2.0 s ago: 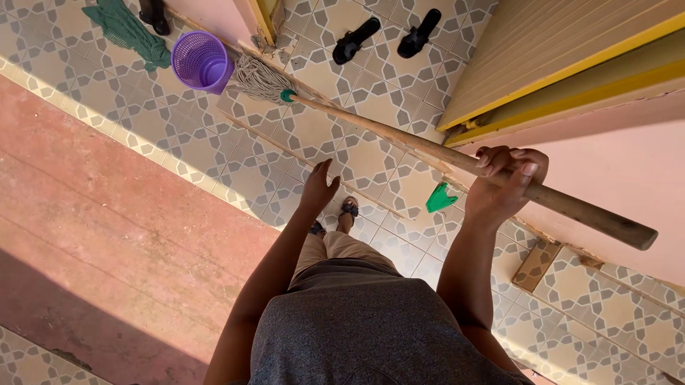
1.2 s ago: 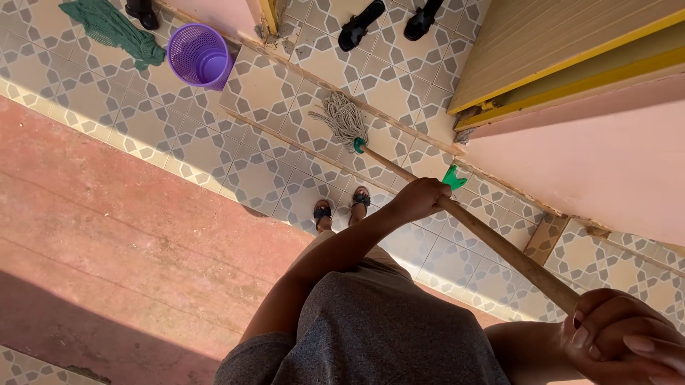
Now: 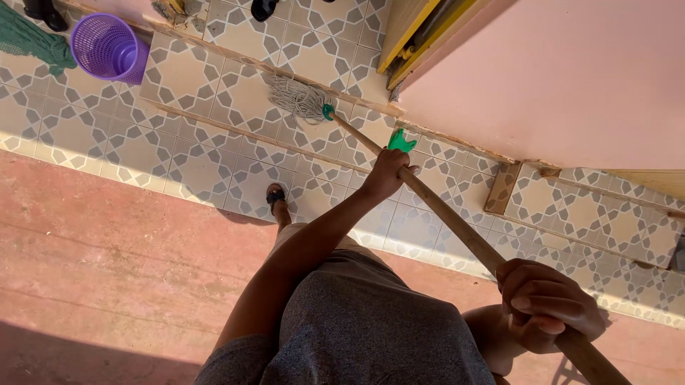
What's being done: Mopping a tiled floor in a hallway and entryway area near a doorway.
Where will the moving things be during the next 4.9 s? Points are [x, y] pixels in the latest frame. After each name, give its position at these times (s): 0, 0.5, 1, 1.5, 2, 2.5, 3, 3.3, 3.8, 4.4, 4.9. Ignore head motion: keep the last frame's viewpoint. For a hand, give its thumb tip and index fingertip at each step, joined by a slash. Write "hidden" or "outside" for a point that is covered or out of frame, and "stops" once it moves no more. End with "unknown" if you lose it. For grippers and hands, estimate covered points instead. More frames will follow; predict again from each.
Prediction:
string mop with wooden handle: [415, 184] [458, 213] [378, 191] [451, 190] [550, 218] [470, 220] [526, 214] [561, 217] [599, 246] [463, 185] [476, 182]
left hand: [416, 168]/[403, 167] [448, 203]/[433, 203] [361, 170]/[351, 178] [443, 171]/[433, 168] [520, 200]/[501, 202] [423, 201]/[413, 208] [478, 183]/[469, 190] [526, 193]/[512, 199] [547, 232]/[545, 226] [418, 163]/[410, 165] [428, 159]/[429, 157]
right hand: [552, 327]/[523, 299] [673, 369]/[640, 341] [632, 304]/[592, 297] [624, 347]/[590, 315] outside outside/[672, 253] outside outside outside [628, 221]/[617, 217] outside/[671, 232]

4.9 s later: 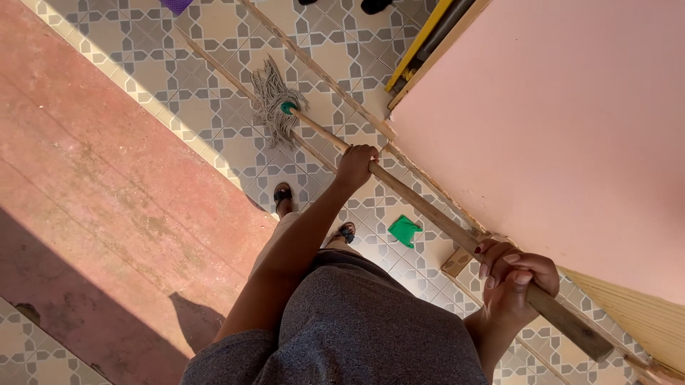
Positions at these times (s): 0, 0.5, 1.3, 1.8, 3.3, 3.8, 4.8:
string mop with wooden handle: [385, 176] [284, 72] [239, 23] [287, 33] [266, 38] [263, 15] outside
left hand: [373, 160]/[374, 158] [298, 76]/[290, 69] [255, 31]/[247, 44] [307, 60]/[303, 55] [276, 62]/[271, 64] [282, 32]/[273, 38] outside
right hand: [524, 276]/[510, 259] [330, 121]/[327, 123] [423, 1]/[408, 5] outside outside outside outside

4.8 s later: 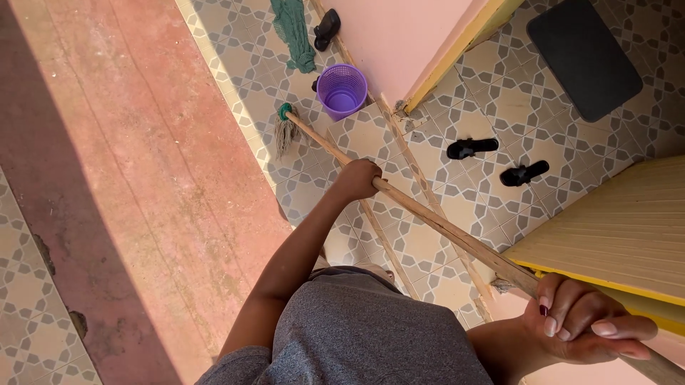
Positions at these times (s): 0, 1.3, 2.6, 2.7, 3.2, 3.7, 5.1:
string mop with wooden handle: [391, 190] [350, 146] [357, 117] [350, 111] [302, 64] [261, 4] outside
left hand: [375, 189]/[376, 186] [345, 164]/[337, 168] [352, 129]/[347, 128] [346, 122]/[340, 122] [303, 83]/[303, 82] [265, 32]/[269, 29] outside
right hand: [646, 355]/[599, 327] [461, 84]/[442, 102] [406, 97]/[399, 106] [396, 95]/[389, 105] [338, 36]/[330, 46] outside outside

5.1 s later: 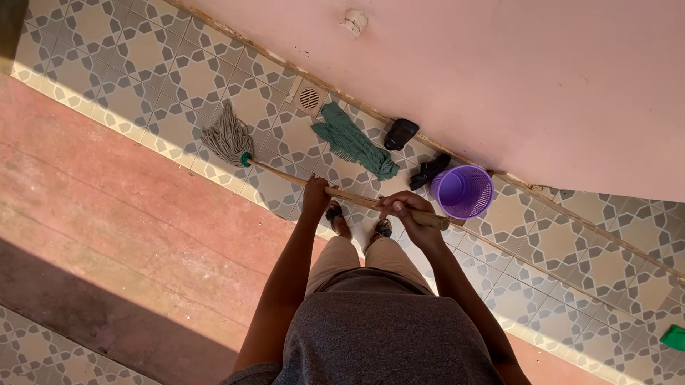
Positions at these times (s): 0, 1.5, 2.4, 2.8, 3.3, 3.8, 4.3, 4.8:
string mop with wooden handle: [339, 194] [459, 377] outside outside outside outside outside outside
left hand: [336, 188]/[327, 187] [450, 361]/[450, 358] [434, 344]/[439, 345] outside [421, 357]/[423, 357] outside/[502, 384] outside outside
right hand: [394, 204]/[386, 205] outside outside outside outside outside outside outside

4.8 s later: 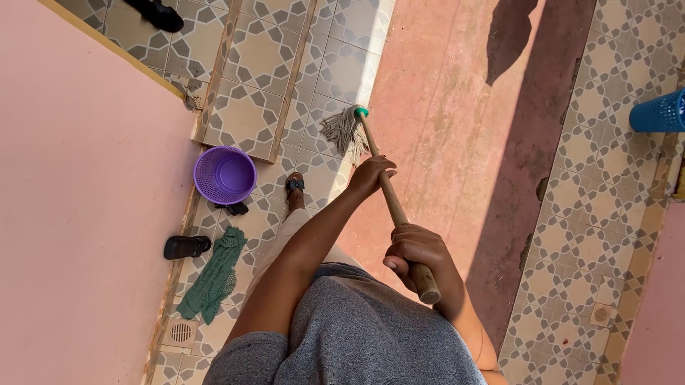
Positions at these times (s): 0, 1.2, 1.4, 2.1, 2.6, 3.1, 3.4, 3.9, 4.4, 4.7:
string mop with wooden handle: [385, 185] outside outside [400, 15] outside [388, 20] outside outside [381, 35] outside
left hand: [396, 172]/[394, 167] [411, 24]/[403, 25] outside [378, 63]/[379, 52] outside [378, 61]/[377, 50] outside [429, 6]/outside [375, 73]/[366, 79] [400, 19]/[386, 32]
right hand: [379, 262]/[396, 262] outside outside outside outside outside outside outside outside outside

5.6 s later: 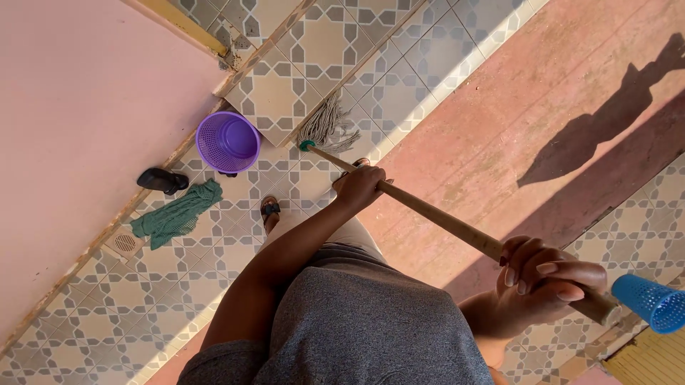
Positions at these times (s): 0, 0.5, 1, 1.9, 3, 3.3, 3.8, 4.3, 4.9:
string mop with wooden handle: [393, 191] [301, 262] [303, 316] [263, 311] [360, 219] [412, 177] [529, 41] outside outside
left hand: [393, 183]/[377, 186] [318, 235]/[312, 230] [328, 279]/[317, 277] [304, 253]/[290, 249] [360, 175]/[351, 176] [399, 136]/[392, 130] [495, 38]/[490, 26] outside outside
right hand: [576, 302]/[550, 275] outside outside outside outside outside/[524, 369] [671, 220]/[610, 214] outside outside

